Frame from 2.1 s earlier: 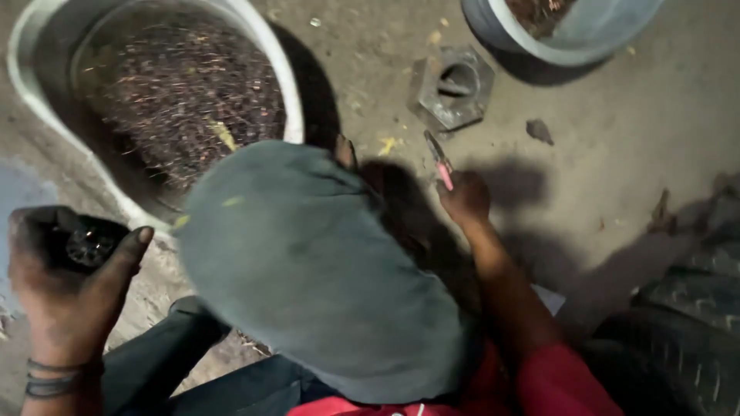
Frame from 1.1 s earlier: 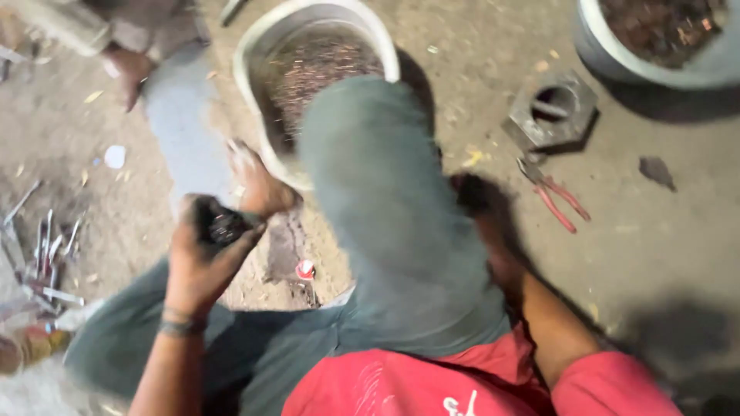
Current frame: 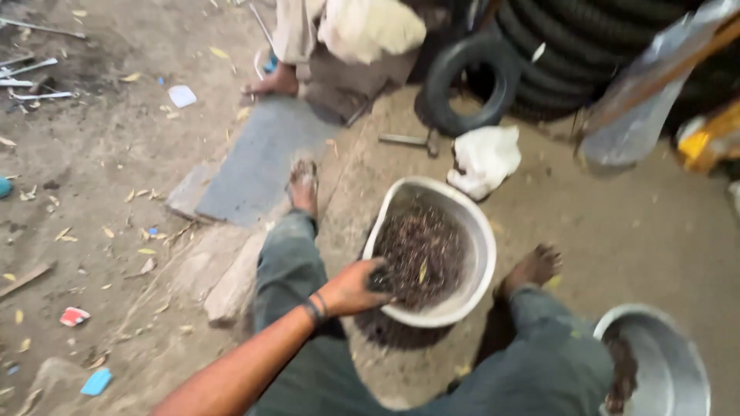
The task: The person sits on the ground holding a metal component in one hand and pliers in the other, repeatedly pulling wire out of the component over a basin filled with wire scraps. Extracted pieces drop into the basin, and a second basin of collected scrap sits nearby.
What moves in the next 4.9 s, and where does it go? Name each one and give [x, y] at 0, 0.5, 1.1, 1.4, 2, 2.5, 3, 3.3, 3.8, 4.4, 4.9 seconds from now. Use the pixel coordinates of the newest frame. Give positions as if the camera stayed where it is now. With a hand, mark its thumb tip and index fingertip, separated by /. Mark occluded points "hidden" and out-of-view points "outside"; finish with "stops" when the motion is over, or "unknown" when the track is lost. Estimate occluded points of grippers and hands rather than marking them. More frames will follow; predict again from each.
dark metal motor armature: [382, 280] [471, 204] [496, 216] [491, 212] [489, 200] [483, 201] [483, 199] [482, 198] [476, 204] [470, 218] [467, 214]
orange-handled scissors: hidden [639, 247] [579, 255] [575, 256] [560, 244] [543, 241] [538, 231] [544, 229] [549, 239] [550, 246] [508, 253]
left hand: [395, 299]/[393, 270] [489, 218]/[479, 184] [507, 234]/[514, 213] [500, 231]/[507, 206] [500, 222]/[499, 176] [493, 214]/[492, 191] [493, 213]/[493, 189] [497, 218]/[494, 183] [485, 223]/[486, 189] [477, 239]/[482, 207] [470, 232]/[471, 200]
right hand: [625, 312]/[634, 310] [573, 226]/[572, 228] [543, 241]/[546, 238] [536, 238]/[537, 233] [522, 232]/[529, 230] [509, 226]/[517, 224] [515, 220]/[513, 213] [516, 219]/[522, 215] [516, 220]/[522, 220] [512, 231]/[518, 227] [491, 235]/[494, 223]

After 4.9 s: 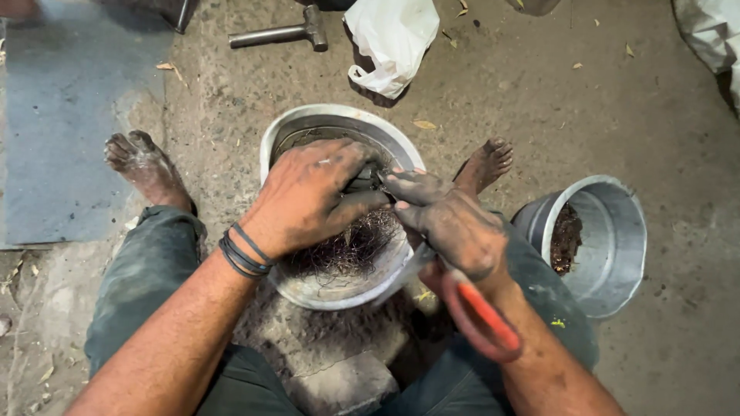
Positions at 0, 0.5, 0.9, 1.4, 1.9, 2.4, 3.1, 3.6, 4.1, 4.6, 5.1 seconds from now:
dark metal motor armature: [365, 178] [357, 168] [354, 165] [349, 164] [359, 161] [352, 158] [354, 167] [362, 178] [362, 156] [356, 167] [348, 166]
orange-handled scissors: [432, 254] [400, 250] [395, 248] [397, 247] [408, 233] [400, 238] [432, 231] [448, 229] [412, 240] [448, 216] [431, 224]
left hand: [376, 205]/[366, 153] [364, 188]/[354, 146] [362, 184]/[355, 141] [353, 185]/[351, 135] [353, 187]/[349, 133] [361, 181]/[370, 153] [364, 192]/[369, 159] [386, 212]/[390, 170] [364, 174]/[356, 138] [376, 179]/[370, 154] [371, 188]/[380, 170]
right hand: [402, 229]/[404, 207] [373, 225]/[380, 199] [370, 205]/[376, 195] [370, 204]/[362, 184] [389, 203]/[365, 177] [377, 198]/[371, 172] [390, 204]/[371, 174] [435, 208]/[435, 179] [379, 199]/[386, 179] [412, 196]/[397, 215] [385, 198]/[384, 212]

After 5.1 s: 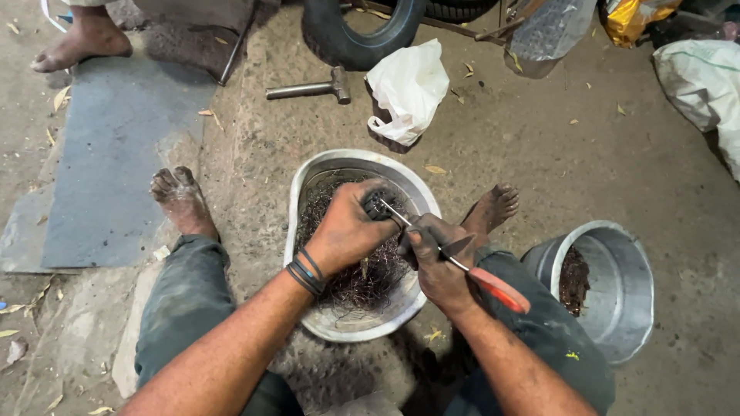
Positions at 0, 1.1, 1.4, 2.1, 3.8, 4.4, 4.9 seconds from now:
dark metal motor armature: [377, 203] [403, 197] [402, 202] [391, 206] [362, 179] [375, 208] [381, 214]
orange-handled scissors: [451, 257] [452, 258] [489, 242] [429, 270] [521, 267] hidden hidden
left hand: [397, 223]/[405, 208] [393, 205]/[392, 181] [400, 213]/[399, 176] [392, 229]/[393, 180] [388, 189]/[367, 175] [389, 220]/[377, 202] [408, 223]/[402, 203]
right hand: [412, 232]/[408, 245] [418, 230]/[428, 238] [437, 218]/[445, 236] [398, 234]/[419, 236] [509, 215]/[514, 220] [495, 343]/[496, 348] [446, 373]/[446, 374]

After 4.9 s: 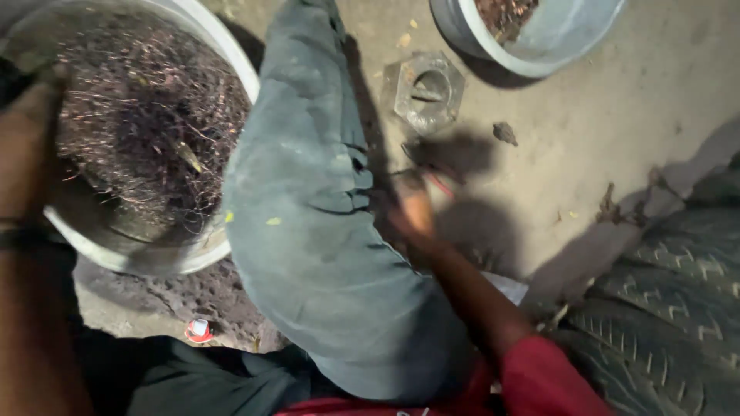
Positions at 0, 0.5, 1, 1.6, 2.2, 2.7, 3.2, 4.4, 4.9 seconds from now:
dark metal motor armature: [12, 79] hidden hidden outside outside outside outside outside outside
red-handled pliers: [430, 173] hidden hidden hidden outside outside [9, 14] [51, 46] outside

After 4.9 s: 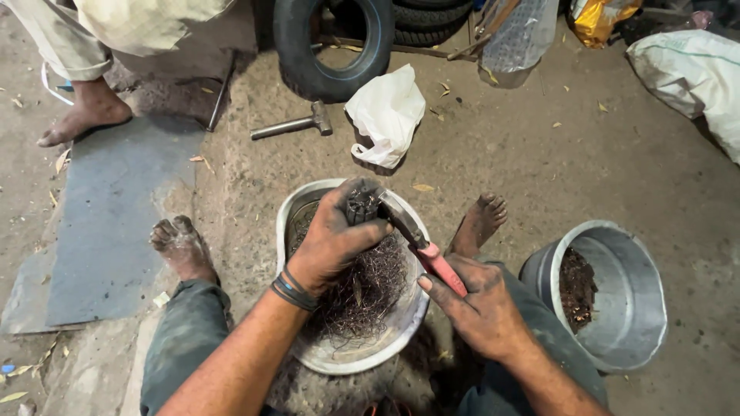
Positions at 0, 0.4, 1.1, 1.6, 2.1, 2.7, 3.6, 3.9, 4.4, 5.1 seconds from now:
dark metal motor armature: [362, 205] [369, 204] [349, 186] [345, 188] [358, 183] [364, 189] [354, 200] [354, 194] [359, 189] [371, 200]
red-handled pliers: [424, 247] [423, 241] [416, 245] [398, 246] [433, 226] [421, 229] [409, 257] [408, 251] [424, 229] [425, 241]
left hand: [380, 229]/[376, 187] [350, 182]/[379, 196] [329, 163]/[363, 172] [333, 162]/[351, 176] [374, 190]/[364, 167] [389, 199]/[361, 164] [331, 161]/[372, 187] [332, 154]/[370, 180] [335, 164]/[364, 175] [365, 177]/[375, 189]
right hand: [425, 283]/[431, 273] [423, 280]/[425, 263] [421, 281]/[426, 268] [400, 287]/[412, 279] [430, 264]/[438, 243] [418, 264]/[425, 246] [417, 299]/[407, 299] [418, 290]/[405, 282] [421, 268]/[424, 243] [423, 277]/[424, 266]

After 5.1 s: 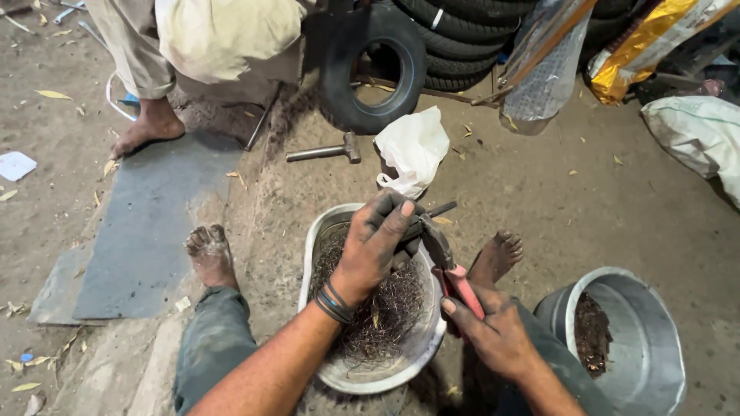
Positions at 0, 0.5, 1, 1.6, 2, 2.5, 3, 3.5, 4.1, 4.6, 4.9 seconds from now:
dark metal motor armature: [410, 226] [401, 231] [410, 221] [410, 223] [407, 220] [407, 230] [415, 223] [415, 218] [410, 223] [405, 220] [394, 217]
red-handled pliers: [450, 270] [442, 287] [461, 260] [465, 265] [462, 265] [466, 258] [464, 257] [459, 261] [463, 270] [457, 268] [433, 274]
left hand: [408, 206]/[413, 217] [395, 203]/[415, 213] [428, 225]/[422, 215] [424, 243]/[420, 206] [422, 240]/[418, 205] [425, 252]/[419, 219] [423, 232]/[424, 212] [418, 234]/[415, 201] [423, 239]/[413, 198] [426, 242]/[410, 198] [414, 217]/[423, 223]
right hand: [447, 304]/[447, 294] [462, 329]/[424, 300] [453, 293]/[453, 273] [462, 294]/[473, 278] [457, 296]/[465, 268] [468, 293]/[474, 263] [461, 287]/[469, 260] [454, 296]/[457, 269] [459, 304]/[464, 277] [452, 304]/[462, 282] [427, 311]/[431, 295]

